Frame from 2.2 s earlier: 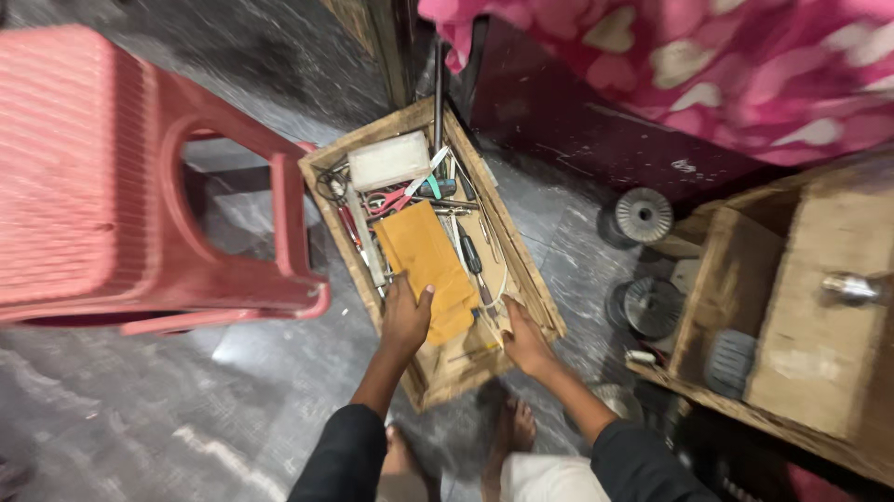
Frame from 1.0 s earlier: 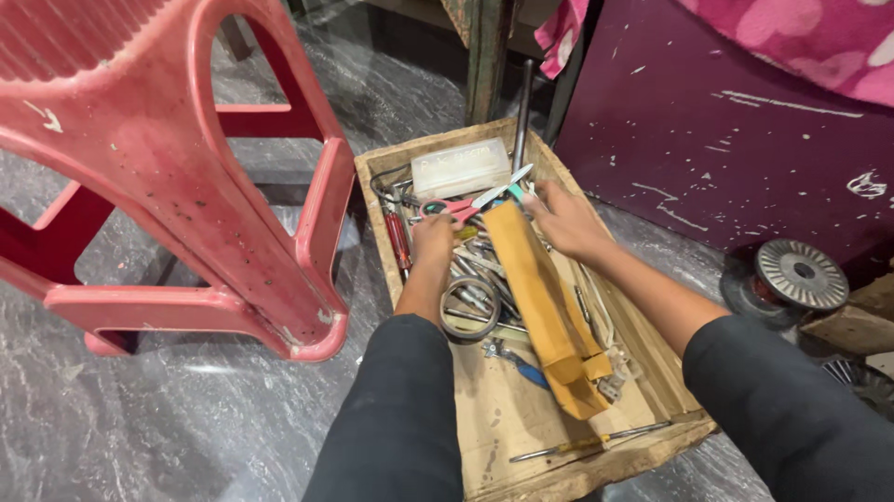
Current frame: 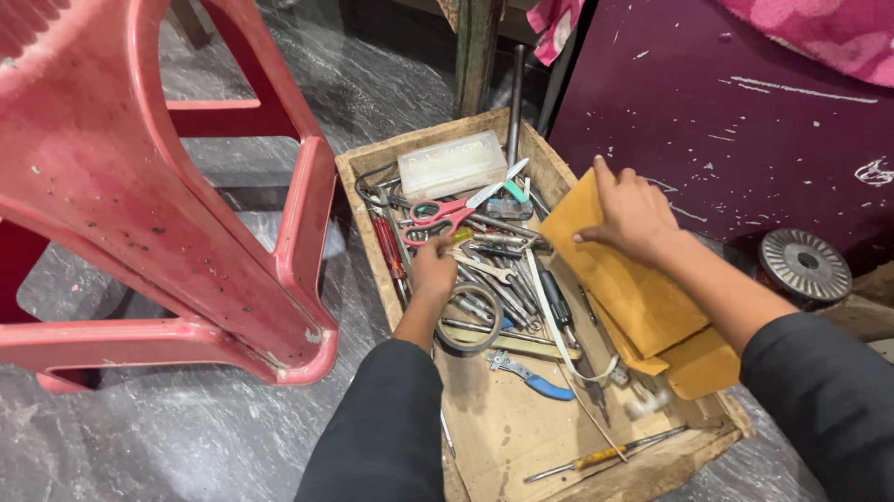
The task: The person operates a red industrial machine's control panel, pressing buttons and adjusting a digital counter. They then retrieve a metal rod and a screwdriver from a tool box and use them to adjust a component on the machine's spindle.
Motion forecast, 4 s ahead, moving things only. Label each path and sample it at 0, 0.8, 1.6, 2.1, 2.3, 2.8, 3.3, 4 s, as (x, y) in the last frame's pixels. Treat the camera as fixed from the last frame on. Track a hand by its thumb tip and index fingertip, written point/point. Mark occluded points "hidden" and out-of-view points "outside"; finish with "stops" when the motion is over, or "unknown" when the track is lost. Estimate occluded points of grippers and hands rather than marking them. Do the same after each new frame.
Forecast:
thick steel rod: hidden hidden (507, 218) (464, 222) (393, 290) (354, 300) (225, 343) outside
left hand: (451, 247)/(451, 231) (443, 282)/(447, 265) (382, 240)/(379, 224) (396, 202)/(417, 226) (416, 235)/(423, 249) (372, 239)/(370, 262) (267, 292)/(259, 319) outside
right hand: (578, 243)/(601, 167) (520, 317)/(516, 295) (538, 196)/(545, 250) (490, 202)/(477, 259) (465, 213)/(449, 269) (508, 321)/(511, 316) (516, 324)/(519, 309) (479, 266)/(478, 252)

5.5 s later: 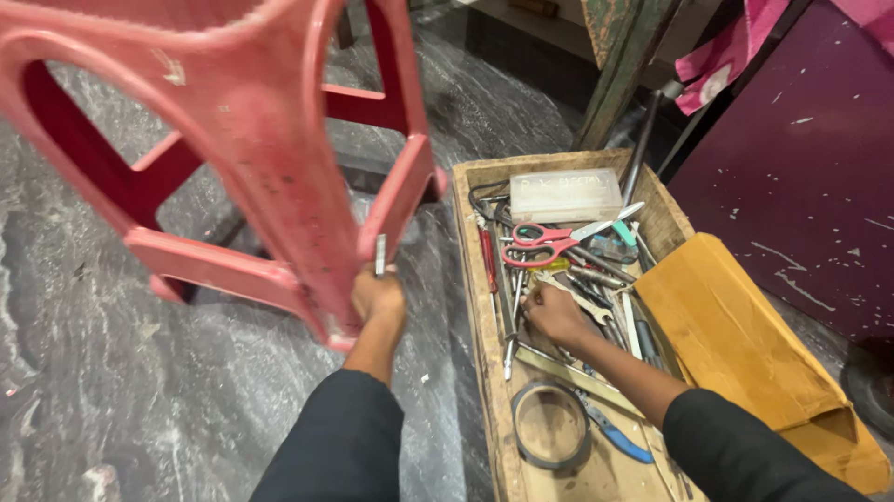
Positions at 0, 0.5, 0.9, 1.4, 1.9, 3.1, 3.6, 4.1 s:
thick steel rod: (380, 279) (404, 329) (425, 321) (442, 322) (446, 354) hidden (448, 299) (411, 338)
steel rod with tapered tip: hidden hidden hidden hidden hidden (482, 288) (455, 285) (428, 324)
dark tape roll: (550, 425) (550, 425) (562, 463) (559, 453) (559, 453) (559, 453) (559, 453) hidden
left hand: (389, 261)/(381, 259) (402, 288)/(405, 296) (436, 288)/(441, 294) (453, 278)/(454, 298) (455, 309)/(446, 321) (465, 240)/(464, 266) (450, 227)/(455, 254) (396, 275)/(407, 304)
right hand: (516, 298)/(531, 296) (495, 312)/(511, 302) (533, 379)/(528, 378) (578, 274)/(580, 269) (565, 280)/(572, 276) (512, 332)/(520, 344) (495, 329)/(499, 331) (585, 398)/(578, 334)

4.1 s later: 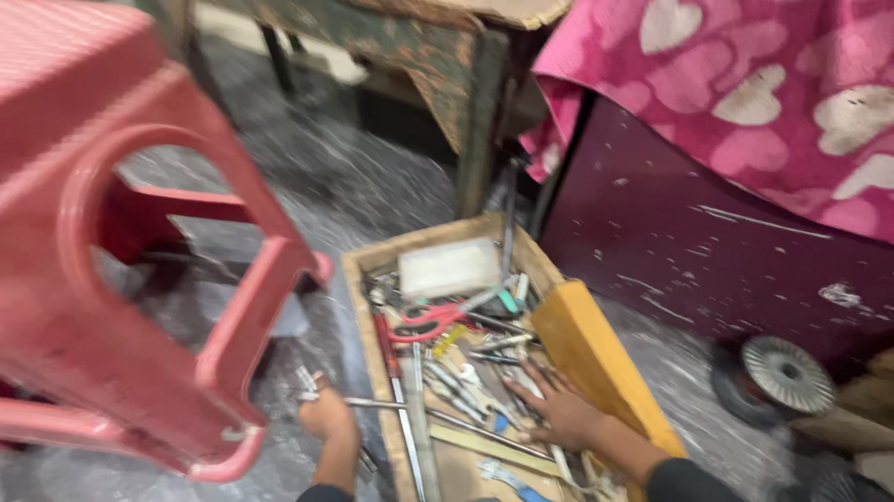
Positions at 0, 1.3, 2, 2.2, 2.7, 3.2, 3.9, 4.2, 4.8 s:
thick steel rod: (339, 421) outside outside outside outside outside outside outside outside
steel rod with tapered tip: (356, 402) outside outside outside outside outside outside outside outside
left hand: (314, 359)/(331, 385) outside outside outside outside outside outside outside outside
right hand: (522, 438)/(505, 376) outside outside outside outside outside outside outside outside

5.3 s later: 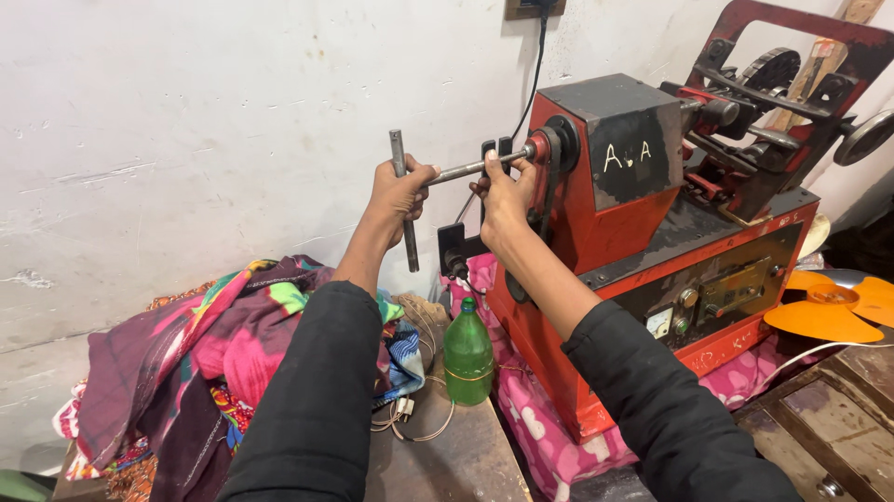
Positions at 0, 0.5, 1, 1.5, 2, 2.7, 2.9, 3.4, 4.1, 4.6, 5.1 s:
thick steel rod: (405, 201) (405, 199) (403, 190) (403, 176) (391, 164) (391, 163) (391, 165) (415, 203) (425, 210) (443, 214) (435, 221)
steel rod with tapered tip: (475, 167) (474, 166) (476, 165) (471, 165) (472, 157) (472, 157) (474, 157) (486, 162) (509, 203) (507, 206) (499, 198)
left hand: (437, 168)/(417, 178) (442, 166)/(421, 176) (449, 176)/(430, 175) (448, 188)/(439, 167) (443, 174)/(425, 159) (441, 176)/(424, 161) (440, 176)/(423, 163) (458, 190)/(443, 199) (466, 174)/(450, 185) (466, 166)/(458, 182) (445, 160)/(456, 189)
right hand: (489, 156)/(506, 158) (488, 152)/(509, 157) (493, 151)/(504, 141) (494, 154)/(495, 156) (471, 158)/(466, 162) (472, 153)/(458, 153) (472, 153)/(459, 154) (477, 162)/(469, 174) (511, 179)/(500, 183) (513, 187)/(500, 192) (505, 184)/(498, 186)

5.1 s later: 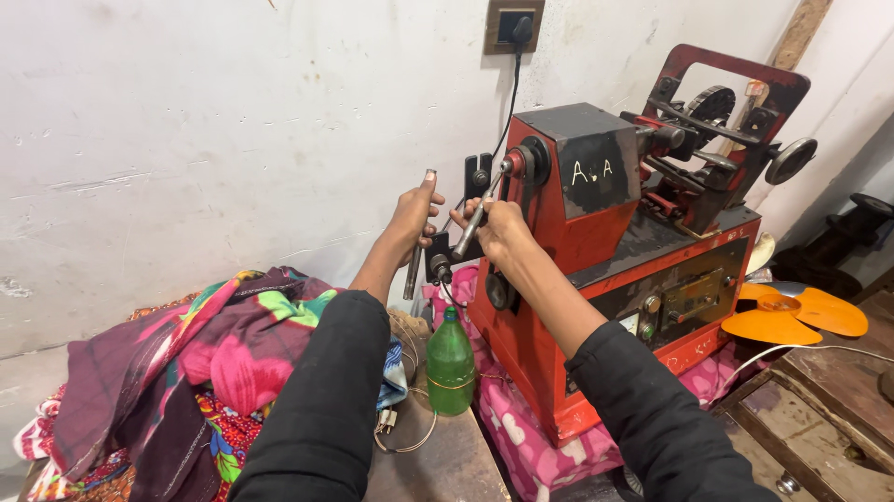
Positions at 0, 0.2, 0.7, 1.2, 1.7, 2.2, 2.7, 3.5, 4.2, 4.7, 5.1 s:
thick steel rod: (419, 234) (419, 237) (433, 248) (507, 371) (601, 478) outside outside outside outside hidden hidden
steel rod with tapered tip: (479, 213) (479, 220) (484, 226) (518, 359) (614, 468) outside outside outside outside hidden hidden
left hand: (429, 176)/(439, 204) (427, 182)/(443, 208) (446, 201)/(459, 221) (526, 308)/(532, 317) (581, 388)/(583, 389) outside outside outside outside outside outside
right hand: (485, 200)/(478, 202) (485, 202)/(474, 206) (491, 213)/(481, 214) (527, 301)/(508, 331) (599, 420)/(598, 431) outside outside outside outside outside outside

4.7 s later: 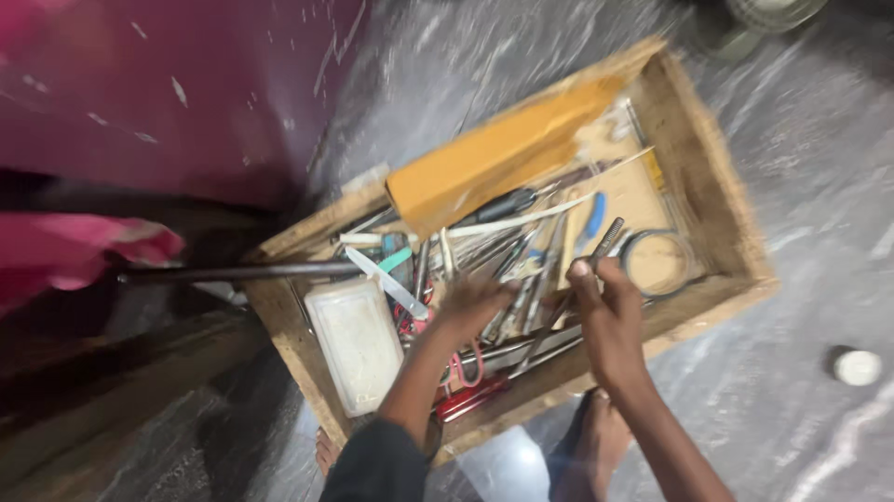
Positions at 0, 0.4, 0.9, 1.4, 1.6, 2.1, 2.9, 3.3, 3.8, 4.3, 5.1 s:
thin dark metal rod: (570, 297) (247, 85) hidden hidden hidden hidden hidden hidden outside (597, 272) (560, 237)
left hand: (511, 292)/(506, 282) (408, 108)/(437, 158) unknown
right hand: (578, 267)/(569, 282) (542, 135)/(515, 157) unknown

